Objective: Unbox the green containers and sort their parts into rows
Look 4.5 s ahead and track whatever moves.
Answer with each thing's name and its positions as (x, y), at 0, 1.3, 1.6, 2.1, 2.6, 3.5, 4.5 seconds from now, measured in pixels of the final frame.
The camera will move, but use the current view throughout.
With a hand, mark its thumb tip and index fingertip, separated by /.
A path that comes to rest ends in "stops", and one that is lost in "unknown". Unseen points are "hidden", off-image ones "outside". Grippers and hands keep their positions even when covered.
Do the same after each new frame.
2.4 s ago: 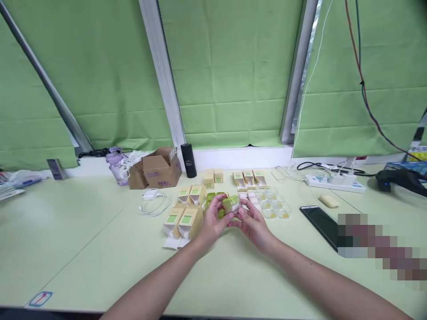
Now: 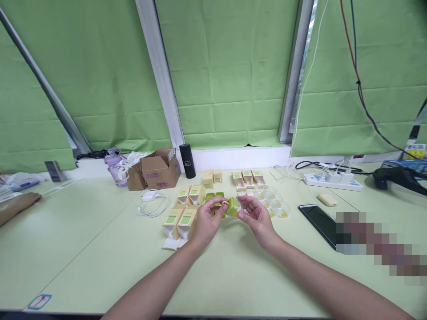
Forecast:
green container base: (232, 207) (213, 196) (210, 195) (211, 195) (214, 196) (225, 209) (238, 201)
clear plastic lid: (239, 207) (235, 207) (253, 211) (286, 220) stops
white roller: (237, 206) (218, 195) (215, 193) (216, 192) (218, 194) (231, 207) hidden
left hand: (228, 204)/(227, 202) (210, 192)/(208, 196) (210, 196)/(208, 195) (212, 197)/(209, 196) (214, 199)/(211, 197) (223, 201)/(224, 207) (220, 198)/(222, 207)
right hand: (238, 213)/(240, 199) (238, 217)/(234, 205) (253, 215)/(252, 217) (298, 225)/(296, 229) (295, 219)/(289, 206) (235, 212)/(228, 202) (244, 201)/(236, 205)

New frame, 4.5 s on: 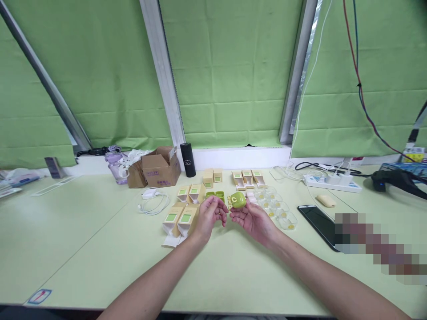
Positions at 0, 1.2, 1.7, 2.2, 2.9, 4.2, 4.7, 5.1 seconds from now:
green container base: (238, 200) (236, 203) (236, 204) (234, 205) (233, 205) (233, 207) (233, 207) (231, 204)
left hand: (221, 197)/(222, 206) (232, 207)/(232, 200) (232, 207)/(233, 198) (231, 209)/(235, 201) (230, 208)/(233, 201) (233, 211)/(236, 201) (232, 210)/(235, 201) (227, 206)/(234, 198)
right hand: (244, 200)/(236, 204) (236, 212)/(238, 199) (239, 213)/(235, 199) (237, 212)/(231, 205) (238, 211)/(230, 202) (236, 214)/(233, 204) (236, 214)/(231, 203) (234, 209)/(229, 200)

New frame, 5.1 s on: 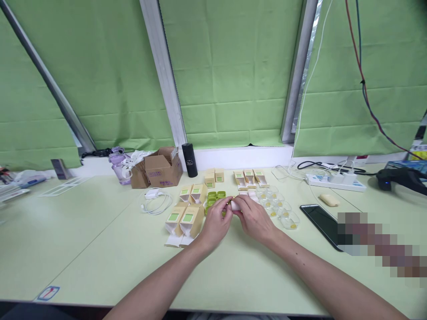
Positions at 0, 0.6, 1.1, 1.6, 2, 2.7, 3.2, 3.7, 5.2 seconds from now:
green container base: (232, 204) (231, 205) (231, 203) (225, 197) (225, 196) (226, 197) stops
white roller: (236, 205) (237, 204) (238, 203) (258, 188) (255, 190) (253, 194) (260, 197) (258, 212) hidden
left hand: (229, 206)/(235, 198) (234, 212)/(234, 198) (235, 208)/(233, 198) (224, 202)/(222, 190) (224, 201)/(221, 188) (224, 202)/(222, 189) (225, 202)/(222, 190) (226, 202)/(223, 190) (231, 205)/(223, 195)
right hand: (236, 209)/(230, 200) (237, 208)/(235, 200) (238, 205)/(235, 200) (262, 185)/(249, 189) (260, 187)/(248, 190) (248, 200)/(250, 190) (261, 202)/(256, 193) (268, 218)/(258, 216) (232, 208)/(233, 192)

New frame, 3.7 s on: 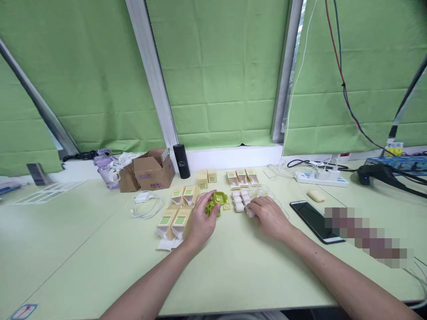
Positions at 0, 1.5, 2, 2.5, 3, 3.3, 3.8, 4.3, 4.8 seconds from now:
green container base: (220, 198) (221, 198) (225, 202) (226, 201) (228, 202) (230, 203) stops
small yellow clip: hidden hidden hidden (230, 204) (227, 202) (222, 204) stops
left hand: (218, 203)/(215, 191) (223, 205)/(215, 195) (228, 209)/(222, 201) (223, 204)/(219, 199) (220, 204)/(218, 199) (221, 206)/(221, 200) (223, 207)/(224, 204) (220, 207)/(221, 206) (220, 207)/(220, 207)
right hand: (260, 216)/(251, 215) (225, 209)/(225, 193) (230, 210)/(228, 195) (229, 210)/(230, 196) (229, 211)/(230, 197) (229, 212)/(229, 197) (229, 214)/(226, 199) (226, 215)/(224, 200) (226, 215)/(223, 198)

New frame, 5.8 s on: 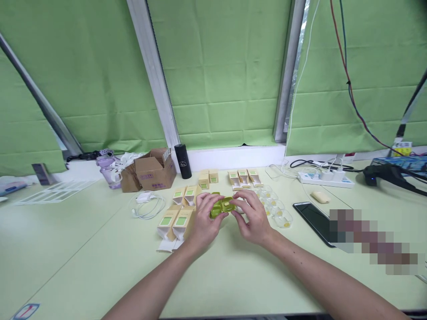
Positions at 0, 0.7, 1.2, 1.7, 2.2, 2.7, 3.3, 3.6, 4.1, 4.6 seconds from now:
green container base: (226, 205) (230, 209) (229, 211) (229, 209) (227, 208) (218, 198) (216, 195) (215, 194) (208, 190) (209, 190)
small yellow clip: (227, 206) hidden hidden hidden (229, 208) (228, 211) (231, 212) stops
left hand: (226, 210)/(225, 199) (228, 215)/(230, 203) (229, 215)/(232, 204) (227, 214)/(231, 203) (224, 211)/(229, 201) (216, 204)/(216, 192) (216, 201)/(212, 190) (215, 200)/(209, 188) (206, 190)/(207, 195) (206, 191)/(206, 196)
right hand: (235, 212)/(228, 202) (236, 207)/(229, 210) (236, 208)/(230, 212) (236, 207)/(231, 212) (235, 208)/(231, 212) (234, 210)/(230, 214) (236, 214)/(234, 216) (235, 214)/(234, 213) (226, 236)/(230, 241) (227, 239)/(231, 243)

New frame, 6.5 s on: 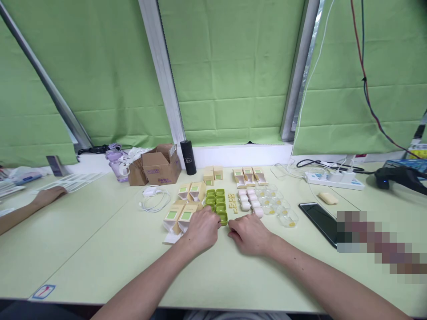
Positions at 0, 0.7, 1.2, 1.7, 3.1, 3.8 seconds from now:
yellow carton with green label: (218, 174) (218, 174) (218, 174) (219, 174) (244, 219) (243, 221)
left hand: (217, 222)/(216, 231) (210, 198)/(211, 200) (215, 177)/(215, 169) (218, 180)/(218, 169) (237, 209)/(236, 203) (227, 211)/(235, 207)
right hand: (233, 234)/(237, 236) (233, 234)/(236, 236) (233, 235)/(236, 236) (233, 235)/(235, 236) (249, 219)/(247, 207) (255, 220)/(248, 206)

